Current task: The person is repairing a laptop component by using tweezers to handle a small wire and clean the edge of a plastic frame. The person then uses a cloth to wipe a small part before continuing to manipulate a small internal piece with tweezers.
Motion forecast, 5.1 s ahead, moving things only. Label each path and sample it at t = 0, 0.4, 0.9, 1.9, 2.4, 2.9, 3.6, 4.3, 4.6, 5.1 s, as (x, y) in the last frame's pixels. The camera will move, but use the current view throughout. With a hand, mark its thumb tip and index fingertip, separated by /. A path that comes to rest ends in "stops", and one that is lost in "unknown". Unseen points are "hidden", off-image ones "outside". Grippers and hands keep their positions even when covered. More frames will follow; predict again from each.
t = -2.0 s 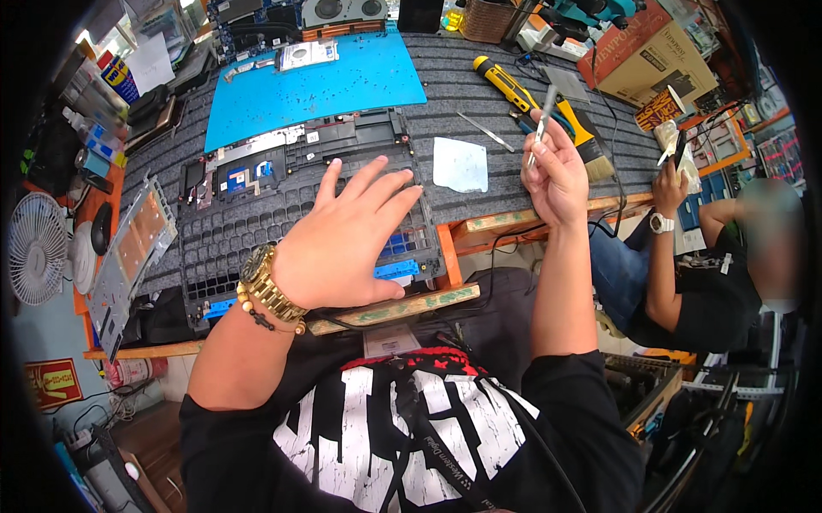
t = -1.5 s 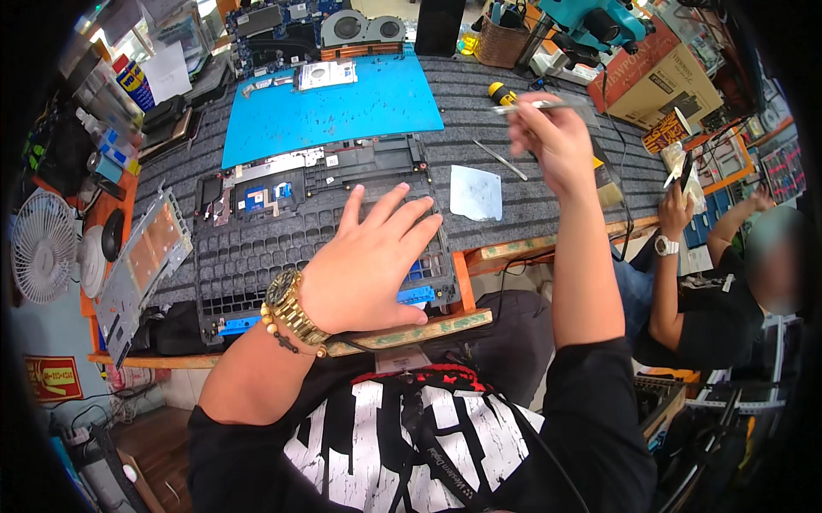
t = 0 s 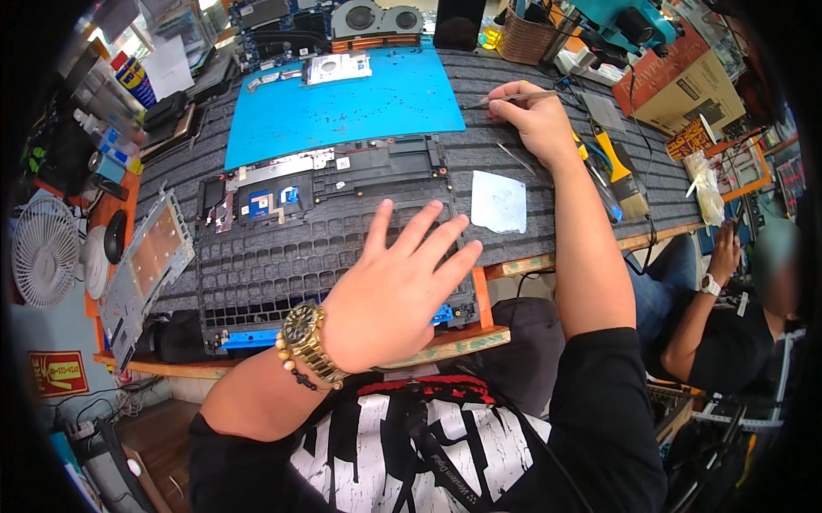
metal tweezers: (519, 97) (552, 99) (550, 254) (542, 254) (532, 280) (528, 290) stops
left hand: (425, 319)/(474, 246) (425, 323)/(455, 227) (425, 326)/(459, 234) (434, 313)/(457, 242) (424, 319)/(461, 253) (437, 307)/(461, 265) (439, 303)/(447, 271) (452, 299)/(437, 286) stops
right hand: (494, 104)/(493, 100) (522, 98)/(517, 93) (534, 258)/(531, 245) (537, 254)/(532, 250) (511, 289)/(511, 278) (506, 300)/(501, 293) (508, 295)/(504, 287) (506, 299)/(502, 292) stops

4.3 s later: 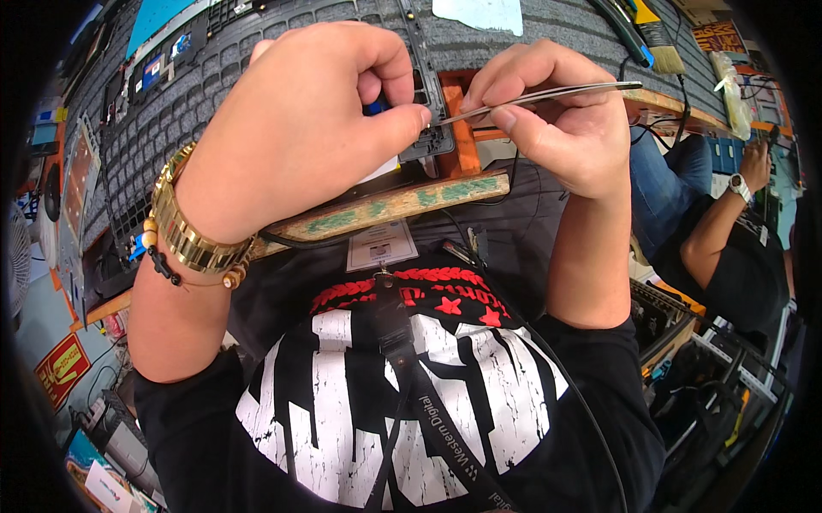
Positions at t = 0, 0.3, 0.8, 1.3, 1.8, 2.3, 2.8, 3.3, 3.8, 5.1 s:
metal tweezers: (539, 96) (538, 98) (537, 100) (534, 100) (540, 101) (541, 96) (535, 80) (544, 88) (541, 60) (523, 22)
black and blue laptop keyboard frame: (259, 94) (259, 94) (259, 94) (259, 94) (259, 94) (259, 94) (259, 94) (251, 102) (249, 101) (242, 109)
left hand: (408, 118)/(381, 100) (407, 120)/(381, 102) (406, 119)/(379, 103) (406, 122)/(376, 104) (394, 119)/(373, 108) (223, 87)/(190, 84) (91, 214)/(88, 220) (90, 222)/(93, 230) (102, 238)/(104, 244) (105, 267)/(111, 275)
right hand: (502, 115)/(495, 102) (502, 118)/(495, 102) (498, 116)/(490, 104) (497, 120)/(488, 105) (492, 118)/(492, 102) (509, 110)/(517, 93) (499, 91)/(501, 75) (524, 99)/(521, 78) (521, 76)/(517, 53) (494, 37)/(496, 21)

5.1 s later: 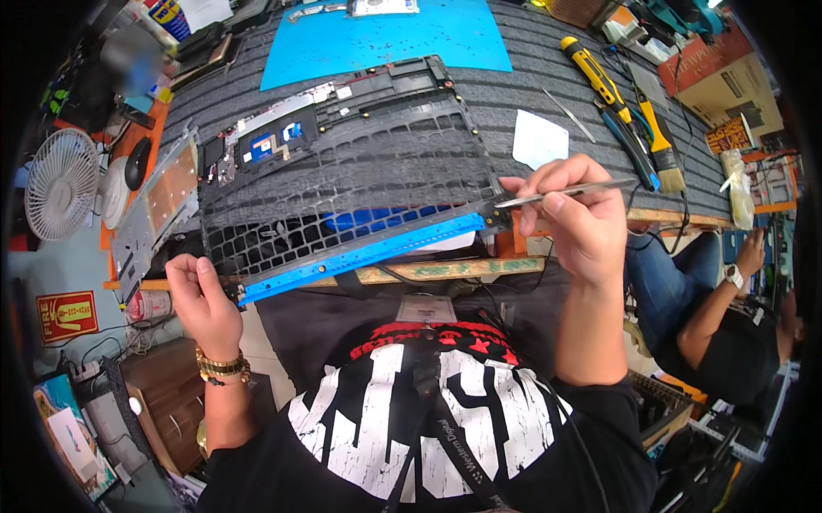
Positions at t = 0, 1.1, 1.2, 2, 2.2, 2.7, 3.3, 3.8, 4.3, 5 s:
metal tweezers: (565, 192) (508, 135) (515, 134) (537, 166) (536, 172) (529, 177) (527, 177) (525, 173) (525, 171) (599, 182)
black and blue laptop keyboard frame: (347, 177) (313, 212) (316, 208) (327, 211) (326, 211) (330, 210) (330, 212) (329, 212) (325, 213) (319, 206)
left hand: (202, 260)/(204, 268) (232, 339)/(234, 348) (225, 340)/(236, 350) (428, 167)/(427, 151) (450, 157)/(448, 138) (449, 168)/(446, 145) (451, 171)/(448, 148) (444, 171)/(445, 148) stops
right hand: (548, 200)/(551, 190) (483, 147)/(478, 146) (492, 144)/(487, 142) (511, 172)/(509, 158) (509, 176)/(508, 161) (500, 180)/(499, 167) (498, 180)/(496, 170) (497, 175)/(495, 165) (497, 173)/(496, 160) (579, 171)/(587, 159)

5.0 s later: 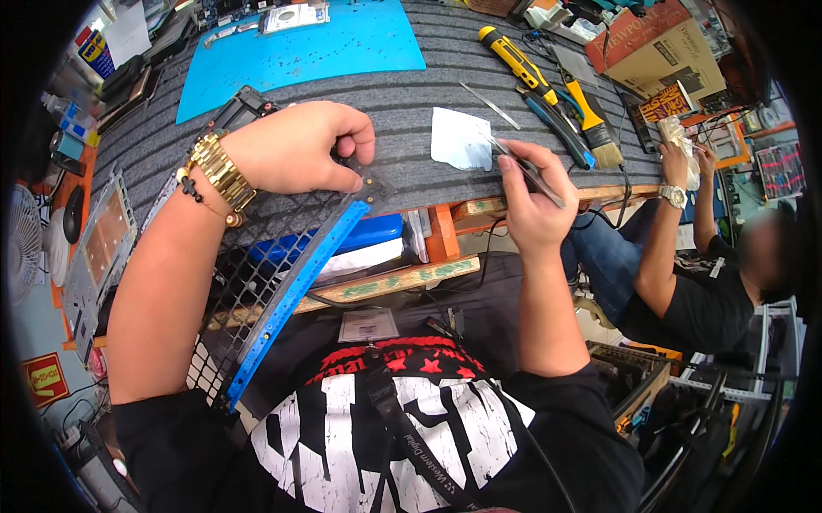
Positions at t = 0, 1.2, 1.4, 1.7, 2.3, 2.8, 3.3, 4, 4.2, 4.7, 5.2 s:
metal tweezers: (527, 171) (509, 165) (509, 165) (511, 162) (513, 157) (520, 158) (445, 187) (443, 187) (441, 187) (496, 180) (517, 175)
right hand: (504, 163)/(512, 148) (494, 160)/(500, 147) (494, 160)/(499, 147) (498, 159)/(502, 147) (500, 153)/(505, 137) (503, 157)/(505, 139) (426, 192)/(432, 176) (422, 192)/(425, 177) (422, 193)/(425, 177) (472, 177)/(480, 159) (497, 167)/(501, 152)

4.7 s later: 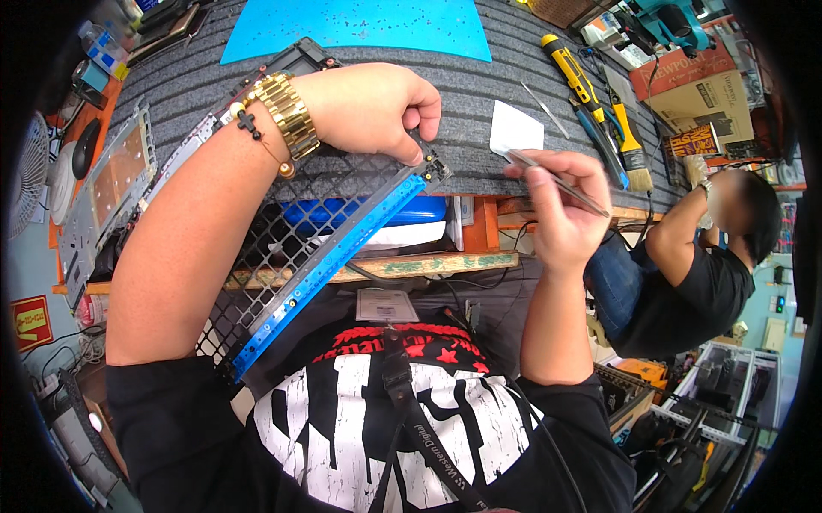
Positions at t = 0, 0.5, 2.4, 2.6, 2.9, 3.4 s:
metal tweezers: (552, 181) (564, 181) (502, 191) (502, 191) (502, 190) (519, 194)
right hand: (531, 173)/(541, 158) (547, 169)/(554, 156) (482, 188)/(485, 171) (482, 188)/(484, 170) (484, 190)/(486, 173) (495, 188)/(499, 171)

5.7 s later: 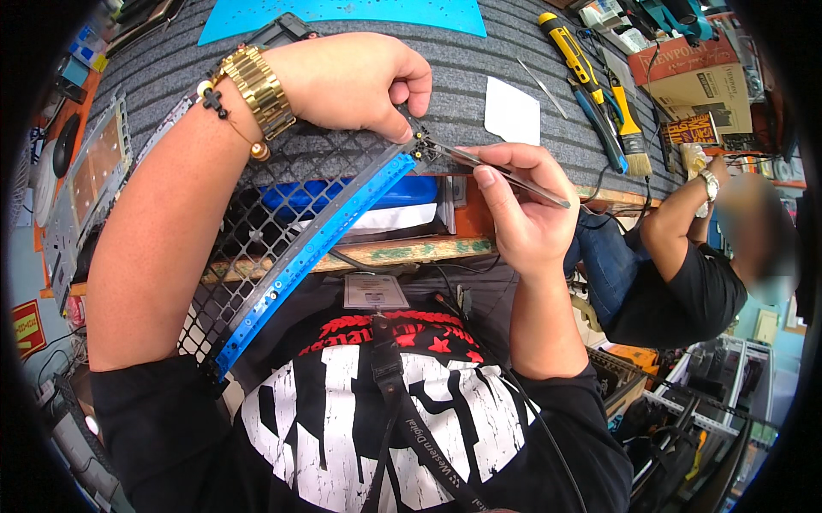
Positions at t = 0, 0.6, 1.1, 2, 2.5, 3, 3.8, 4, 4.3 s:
metal tweezers: (498, 173) (569, 165) (567, 145) (515, 171) (497, 171) (496, 172) (535, 181) (565, 194) (620, 235)
left hand: (400, 137)/(403, 110) (401, 137)/(403, 110) (397, 139)/(402, 111) (400, 137)/(402, 110) (401, 137)/(404, 110) (401, 138)/(403, 110) (401, 138)/(404, 112) (400, 135)/(404, 111) (401, 116)/(405, 108)
right hand: (481, 173)/(484, 154) (553, 153)/(555, 139) (555, 137)/(561, 128) (495, 169)/(499, 149) (478, 169)/(480, 150) (476, 172)/(479, 150) (516, 174)/(517, 155) (565, 197)/(564, 181) (625, 238)/(624, 225)

